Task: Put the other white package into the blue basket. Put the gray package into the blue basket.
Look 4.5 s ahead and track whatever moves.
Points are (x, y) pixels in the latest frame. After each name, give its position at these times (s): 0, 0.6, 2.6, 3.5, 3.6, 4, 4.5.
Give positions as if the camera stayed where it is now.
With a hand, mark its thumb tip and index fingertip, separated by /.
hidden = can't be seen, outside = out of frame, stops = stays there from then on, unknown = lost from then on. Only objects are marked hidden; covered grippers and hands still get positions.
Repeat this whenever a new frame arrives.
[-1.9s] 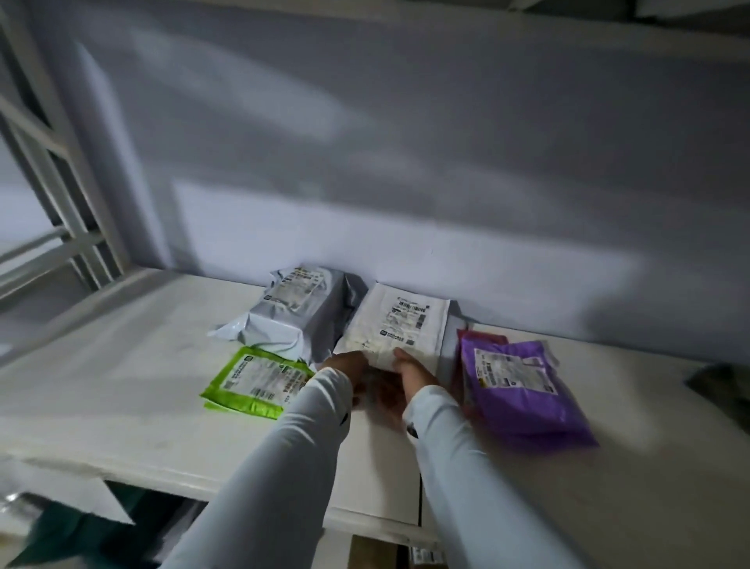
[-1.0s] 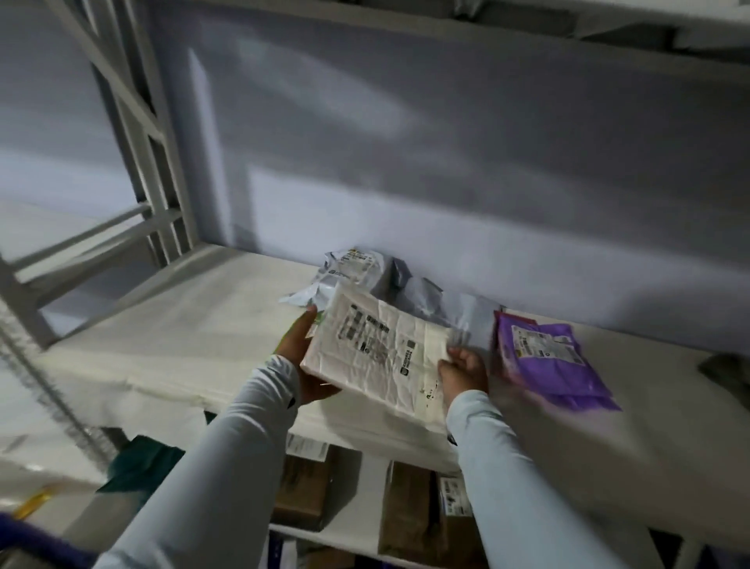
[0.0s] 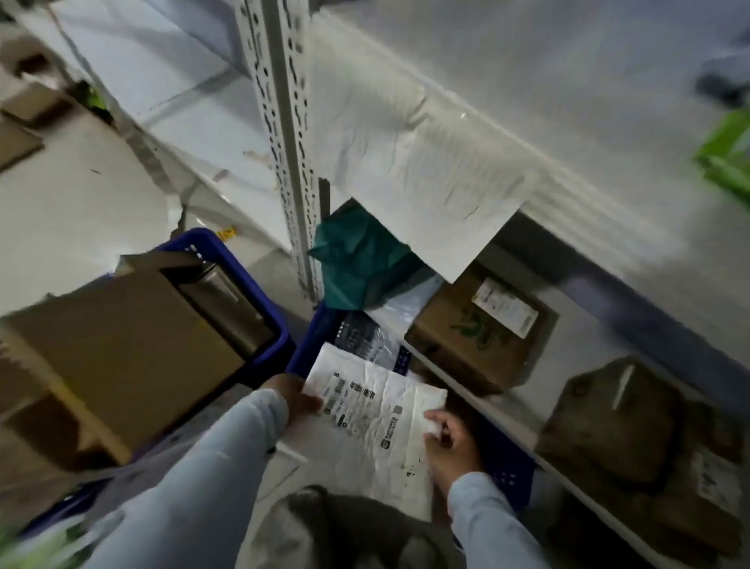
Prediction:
white padded mailer: (366, 427) (369, 369) hidden hidden hidden hidden hidden
left hand: (324, 401)/(310, 392) (343, 348)/(337, 344) outside outside outside outside outside
right hand: (424, 438)/(417, 421) (389, 378)/(381, 372) outside outside outside outside outside

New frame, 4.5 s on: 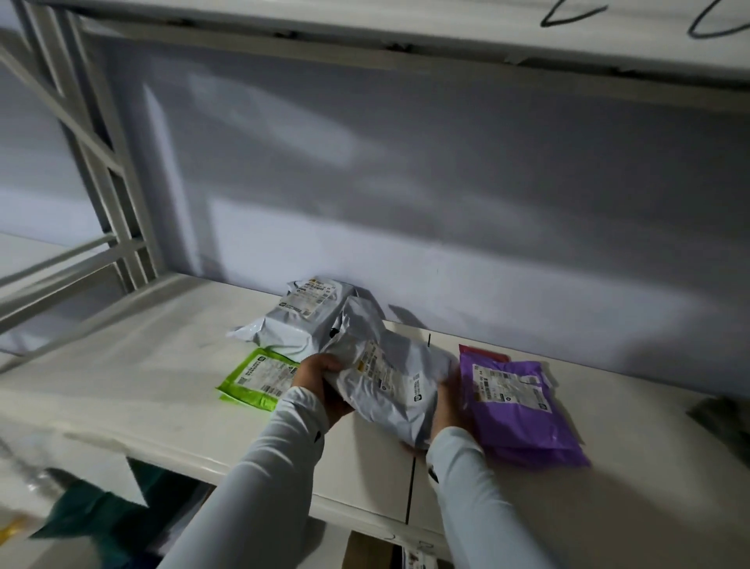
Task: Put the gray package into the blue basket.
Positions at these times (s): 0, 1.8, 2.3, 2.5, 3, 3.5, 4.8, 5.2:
flat gray poly mailer: (387, 373) outside outside outside outside stops
left hand: (343, 369)/(353, 353) outside outside outside outside outside/(163, 559) unknown
right hand: (435, 391)/(440, 395) outside outside outside outside outside/(228, 568) unknown

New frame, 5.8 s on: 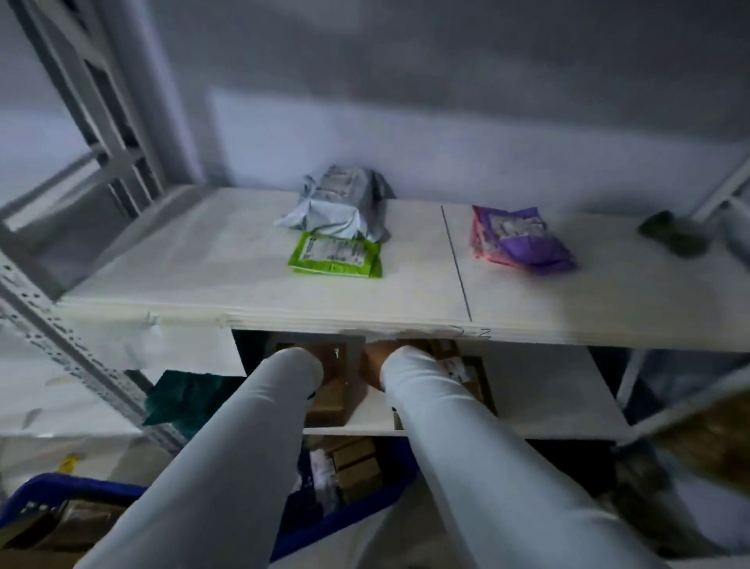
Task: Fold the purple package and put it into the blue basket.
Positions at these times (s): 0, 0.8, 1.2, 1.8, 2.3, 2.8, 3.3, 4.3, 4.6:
purple poly mailer: (524, 236) (543, 222) (541, 224) (491, 211) (353, 245) (269, 297) (302, 269) (431, 255) (430, 257)
left hand: (331, 364)/(324, 362) (490, 243)/(480, 255) (503, 240)/(498, 249) (464, 219)/(447, 230) (325, 259)/(313, 260) (240, 306)/(242, 315) (299, 273)/(302, 274) (400, 262)/(395, 247) (400, 277)/(389, 251)
right hand: (360, 367)/(363, 350) (541, 239)/(538, 237) (550, 238)/(568, 240) (503, 224)/(505, 230) (370, 250)/(374, 251) (302, 288)/(313, 292) (314, 284)/(318, 273) (410, 273)/(395, 254) (406, 264)/(405, 249)

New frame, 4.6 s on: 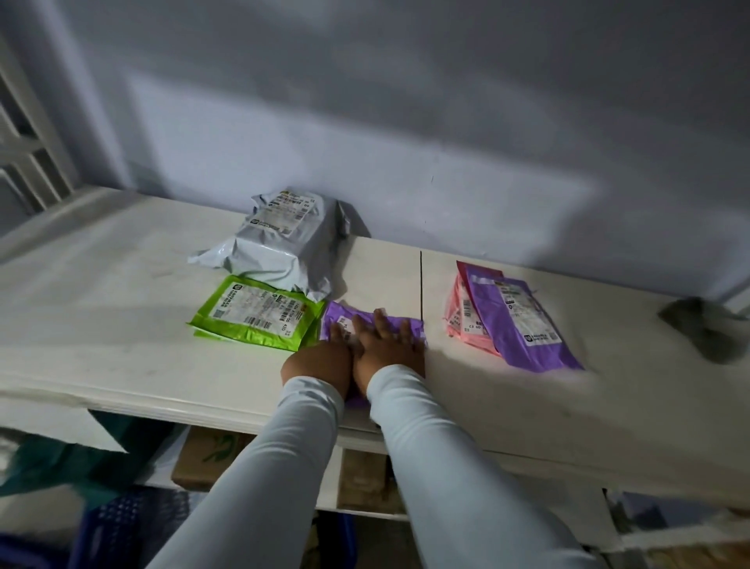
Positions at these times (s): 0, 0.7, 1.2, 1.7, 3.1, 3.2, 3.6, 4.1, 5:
purple poly mailer: (373, 348) (372, 354) (369, 358) (368, 362) (31, 510) (39, 543) outside outside (171, 504)
left hand: (338, 357)/(333, 316) (333, 353)/(322, 315) (331, 342)/(320, 316) (328, 345)/(322, 314) outside outside outside outside (156, 540)/(154, 541)
right hand: (349, 339)/(355, 315) (342, 330)/(336, 305) (348, 320)/(343, 292) (376, 299)/(381, 274) outside/(66, 528) outside/(66, 561) outside outside (192, 518)/(190, 514)

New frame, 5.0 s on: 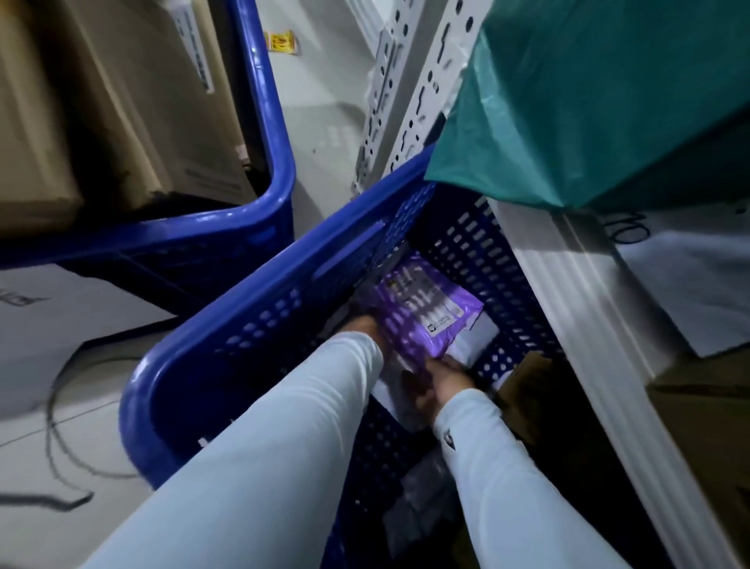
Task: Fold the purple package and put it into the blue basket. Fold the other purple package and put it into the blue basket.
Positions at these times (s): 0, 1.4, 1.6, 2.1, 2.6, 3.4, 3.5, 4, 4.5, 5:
purple poly mailer: (417, 307) (423, 328) stops

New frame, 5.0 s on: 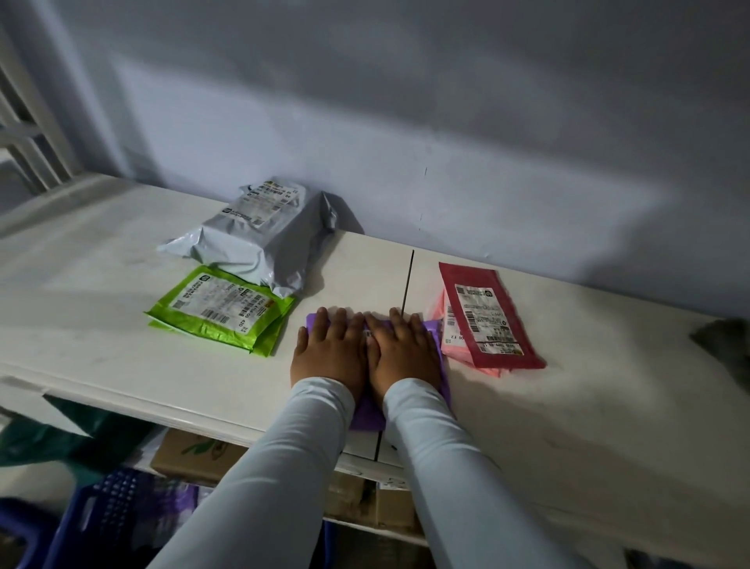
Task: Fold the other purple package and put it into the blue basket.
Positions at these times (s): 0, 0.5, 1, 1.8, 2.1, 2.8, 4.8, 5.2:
purple poly mailer: (370, 370) (369, 369) (374, 364) (277, 352) (112, 410) outside (140, 500) (140, 500)
left hand: (366, 337)/(357, 305) (361, 334)/(337, 304) (350, 341)/(330, 306) (247, 334)/(229, 336) (69, 393)/(69, 399) outside outside/(119, 568) outside
right hand: (370, 334)/(370, 312) (378, 335)/(387, 308) (387, 346)/(393, 330) (344, 332)/(360, 340) (182, 362)/(202, 372) (1, 457)/(33, 451) (174, 550)/(182, 548) outside

